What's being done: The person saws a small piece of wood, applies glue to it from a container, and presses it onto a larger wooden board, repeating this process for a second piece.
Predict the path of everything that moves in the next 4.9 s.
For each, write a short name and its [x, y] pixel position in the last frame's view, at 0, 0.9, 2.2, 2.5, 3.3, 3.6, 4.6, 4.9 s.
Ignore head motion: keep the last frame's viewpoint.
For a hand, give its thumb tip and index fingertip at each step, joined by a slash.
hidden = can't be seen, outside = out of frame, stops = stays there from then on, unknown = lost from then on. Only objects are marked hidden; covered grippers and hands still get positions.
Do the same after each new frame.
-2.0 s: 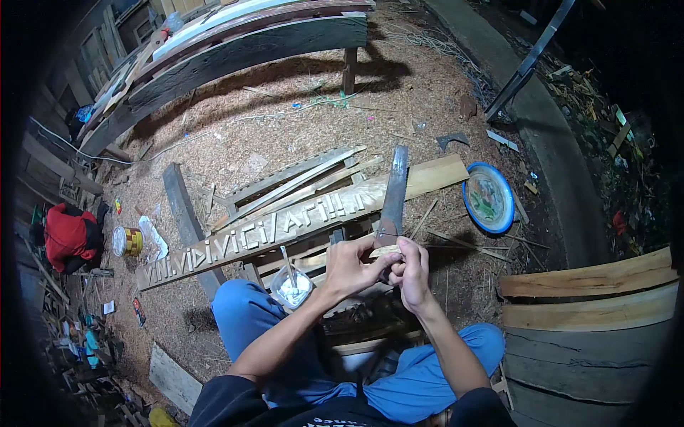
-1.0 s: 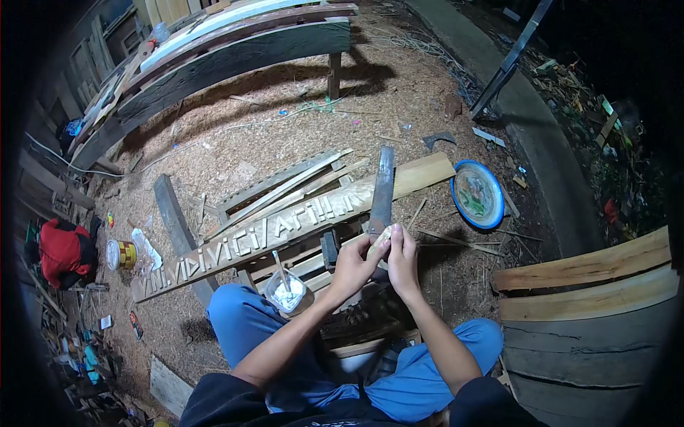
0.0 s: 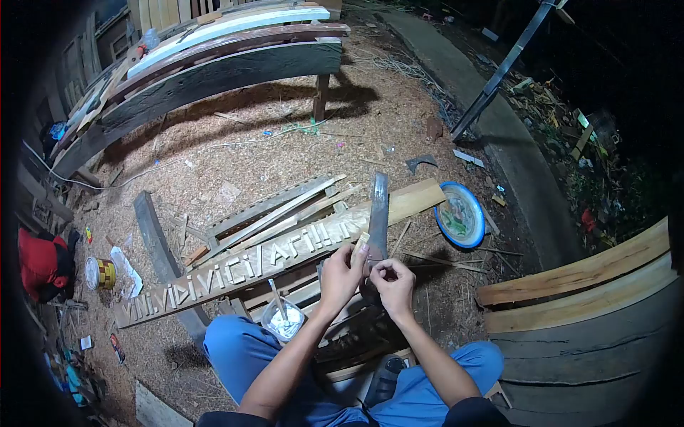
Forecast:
hand saw: [378, 230] [425, 263] [417, 288] [417, 287] [416, 285] [417, 283] [415, 276] [414, 268]
thin wood strip: [359, 248] [374, 269] [343, 299] [340, 294] [337, 289] stops
left hand: [365, 244]/[358, 255] [376, 269]/[379, 252] [378, 287]/[380, 280] [378, 286]/[380, 276] [379, 271]/[375, 266] [374, 276]/[379, 260] [379, 273]/[377, 260] [381, 272]/[378, 261]
right hand: [373, 268]/[375, 268] [433, 300]/[448, 283] [428, 299]/[428, 284] [429, 297]/[426, 286] [433, 295]/[428, 288] [432, 289]/[426, 284] [430, 286]/[433, 264] [433, 268]/[429, 259]

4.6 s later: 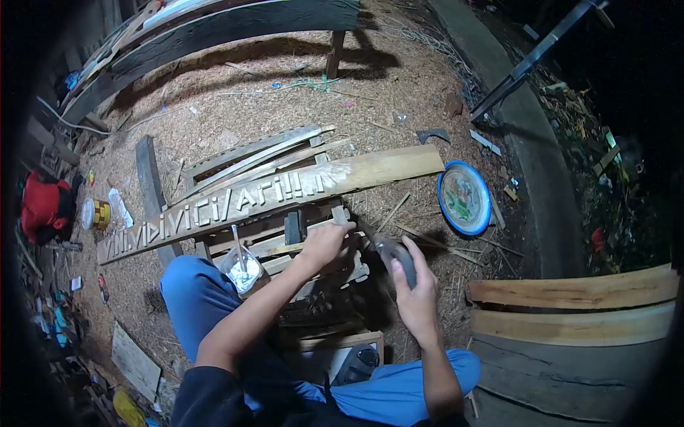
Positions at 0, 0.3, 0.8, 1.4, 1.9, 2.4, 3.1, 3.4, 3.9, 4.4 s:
hand saw: [384, 247] [385, 236] [378, 232] [381, 241] [385, 239] [395, 237] [373, 230] [375, 229] [390, 234] [382, 235]
right hand: [397, 262]/[407, 237] [404, 241]/[403, 229] [399, 242]/[402, 228] [398, 255]/[399, 237] [401, 253]/[399, 244] [418, 245]/[412, 231] [389, 234]/[384, 222] [392, 231]/[386, 221] [411, 238]/[398, 236] [399, 232]/[388, 229]

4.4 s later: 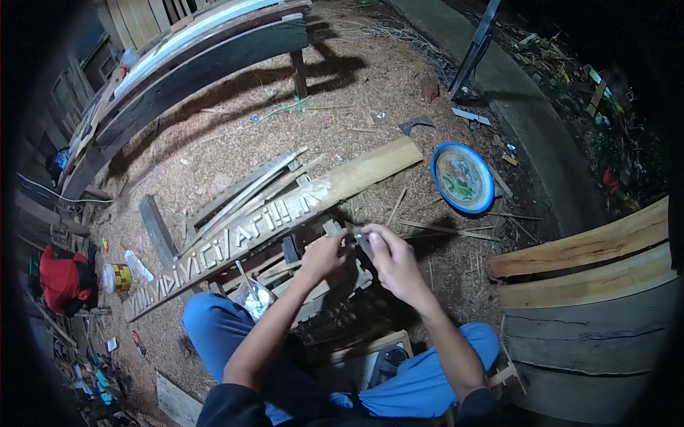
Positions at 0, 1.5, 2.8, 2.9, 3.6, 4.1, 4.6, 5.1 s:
hand saw: [362, 240] [363, 240] [371, 248] [371, 246] [371, 248] [381, 253] [372, 249] [373, 249]
thin wood strip: [296, 265] [301, 273] [303, 273] stops
left hand: [349, 248]/[344, 233] [356, 253]/[349, 240] [352, 258]/[352, 252] [351, 259]/[351, 250] [354, 262]/[354, 257] stops
right hand: [377, 234]/[368, 233] [373, 237]/[367, 234] [386, 243]/[374, 245] [387, 240]/[373, 241] [386, 241]/[373, 243] [401, 242]/[384, 250] [394, 240]/[379, 242] [393, 249]/[382, 241]

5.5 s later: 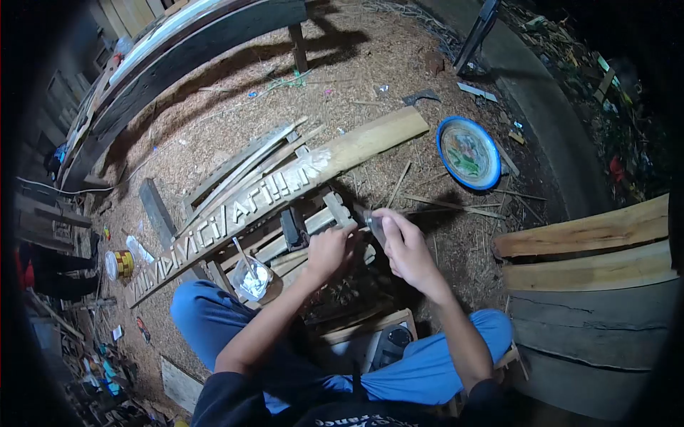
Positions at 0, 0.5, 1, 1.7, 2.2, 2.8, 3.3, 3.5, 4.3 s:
hand saw: [372, 223] [379, 227] [375, 228] [384, 224] [367, 225] [371, 232] [375, 233] stops
thin wood strip: [305, 253] [305, 256] [306, 254] [310, 260] [304, 258] [303, 259] [303, 259] [304, 258] [315, 270]
left hand: [357, 234]/[354, 230] [356, 236]/[355, 227] [355, 234]/[354, 227] [353, 253]/[355, 238] [346, 243]/[350, 230] [347, 243]/[353, 228] [347, 243]/[355, 226] [348, 240]/[354, 224] [356, 255]/[366, 240]
right hand: [395, 217]/[381, 217] [404, 224]/[390, 226] [398, 219]/[380, 227] [404, 220]/[391, 221] [386, 231]/[376, 227] [395, 252]/[390, 236] [397, 245]/[390, 232] [394, 257]/[388, 241] [398, 256]/[390, 240]

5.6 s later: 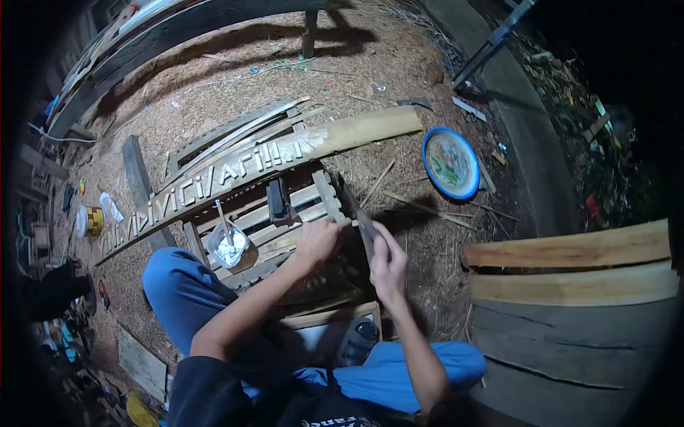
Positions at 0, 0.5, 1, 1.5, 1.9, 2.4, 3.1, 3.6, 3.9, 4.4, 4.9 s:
hand saw: [363, 222] [410, 204] [340, 180] [319, 162] [318, 141] [289, 110] stops
thin wood strip: [295, 242] [336, 217] [273, 194] [255, 171] [252, 150] [249, 169] [220, 156] [177, 146] [212, 146] [243, 163] [248, 147]
left hand: [339, 230]/[350, 218] [340, 217]/[326, 214] [270, 200]/[257, 192] [254, 181]/[243, 172] [251, 158]/[248, 163] [257, 168]/[254, 172] [227, 159]/[220, 170] [188, 144]/[173, 172] [227, 133]/[198, 164] [262, 150]/[228, 185] [258, 143]/[254, 160]
right hand: [377, 237]/[373, 228] [415, 251]/[421, 225] [339, 232]/[356, 201] [308, 223]/[321, 195] [299, 224]/[305, 203] [263, 131]/[267, 151] [215, 130]/[249, 143] [172, 110]/[192, 136] [235, 104]/[243, 143] [266, 130]/[274, 159] [253, 114]/[250, 144]

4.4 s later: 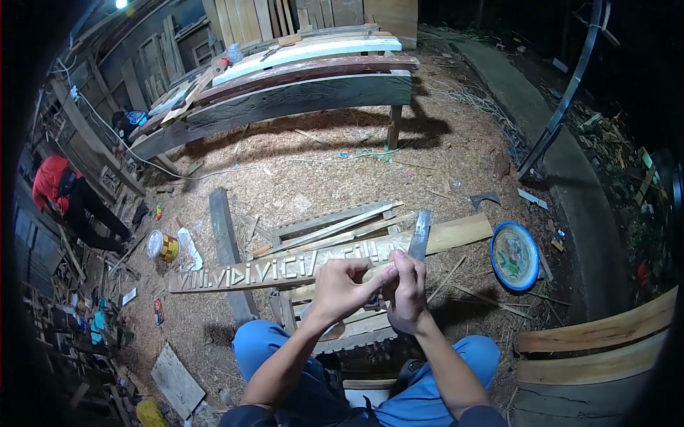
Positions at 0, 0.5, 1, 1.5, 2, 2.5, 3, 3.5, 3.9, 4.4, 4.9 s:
thin wood strip: [374, 273] [380, 263] [377, 272] [373, 279] [305, 272] [299, 271] [363, 259] [378, 257] [375, 258] [358, 246] [366, 255]
left hand: [391, 268]/[358, 285] [387, 262]/[378, 270] [381, 277]/[374, 273] [377, 285]/[373, 278] [358, 283]/[365, 276] [352, 274]/[354, 269] [363, 267]/[359, 263] [369, 264]/[371, 249] [369, 266]/[370, 252] [363, 247]/[357, 236] [372, 258]/[369, 251]
right hand: [397, 256]/[394, 272] [391, 245]/[381, 261] [386, 267]/[388, 276] [382, 274]/[386, 288] [376, 275]/[382, 278] [369, 266]/[377, 267] [370, 258]/[380, 259] [388, 244]/[385, 260] [390, 240]/[386, 261] [399, 241]/[390, 262] [398, 242]/[385, 238]

